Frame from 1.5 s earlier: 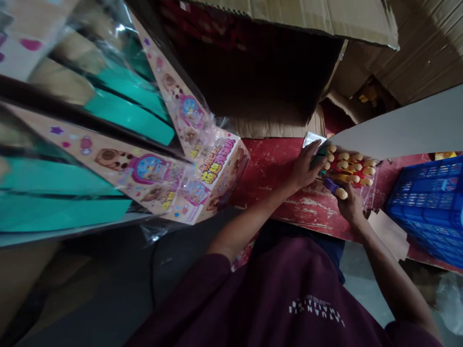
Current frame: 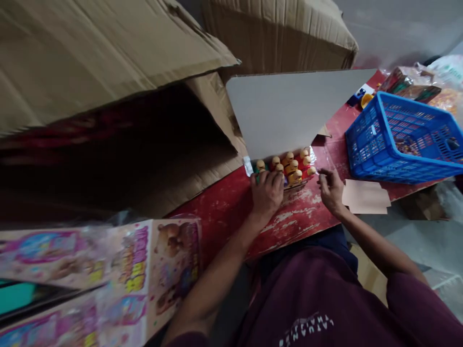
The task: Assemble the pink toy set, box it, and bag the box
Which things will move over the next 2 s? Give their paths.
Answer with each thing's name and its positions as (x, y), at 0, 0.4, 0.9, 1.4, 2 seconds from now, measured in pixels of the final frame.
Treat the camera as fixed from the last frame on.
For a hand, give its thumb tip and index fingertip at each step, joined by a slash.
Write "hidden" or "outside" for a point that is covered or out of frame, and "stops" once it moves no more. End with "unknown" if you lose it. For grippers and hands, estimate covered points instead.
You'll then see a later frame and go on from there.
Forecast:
pink printed toy box: (285, 164) (290, 159) (283, 172) (275, 166) (274, 164)
left hand: (283, 181)/(283, 177) (206, 145)/(248, 153) (274, 201)/(263, 184) (291, 195)/(283, 182) (289, 190)/(286, 184)
right hand: (321, 176)/(320, 171) (362, 116)/(322, 119) (299, 179)/(291, 153) (290, 175)/(296, 155) (295, 175)/(293, 152)

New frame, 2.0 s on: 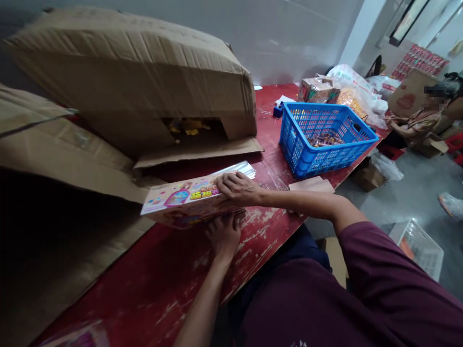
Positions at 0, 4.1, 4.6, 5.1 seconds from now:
pink printed toy box: (199, 200) (229, 239) stops
clear plastic bag: hidden hidden (313, 191) (265, 252)
left hand: (236, 219)/(232, 214) (147, 236)/(142, 215) (276, 203)/(277, 201) (242, 238)/(241, 243)

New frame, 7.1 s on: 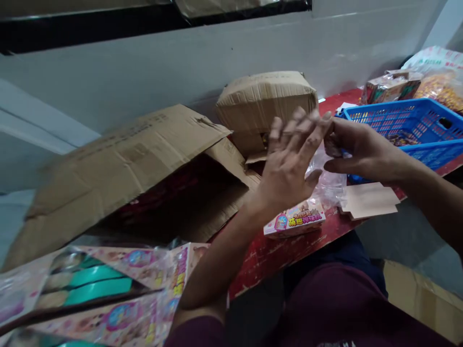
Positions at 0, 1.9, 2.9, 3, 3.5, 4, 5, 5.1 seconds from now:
pink printed toy box: (294, 220) (294, 220) (294, 220) (294, 220) (294, 220) (293, 213) (287, 212) (286, 211)
clear plastic bag: (324, 173) (278, 159) (292, 192) (295, 194) (297, 212) (297, 213) (294, 210) (293, 209)
right hand: (326, 163)/(317, 143) (309, 179)/(311, 180) (331, 228)/(327, 225) (329, 227)/(327, 224) (334, 216)/(332, 210) (327, 216)/(322, 220) (323, 206)/(329, 216) (315, 210)/(331, 216)

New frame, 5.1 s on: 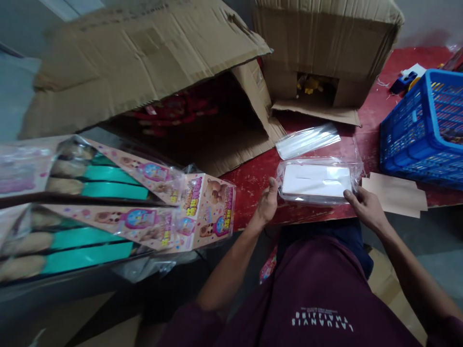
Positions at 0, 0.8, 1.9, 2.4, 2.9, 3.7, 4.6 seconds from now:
clear plastic bag: (318, 180) (317, 177) (314, 177) (315, 177) (322, 175) (317, 180) (316, 194)
left hand: (271, 176)/(292, 186) (267, 158)/(269, 158) (288, 161)/(293, 161) (266, 148)/(263, 152) (265, 146)/(270, 149) (267, 164)/(273, 160) (280, 203)/(271, 201)

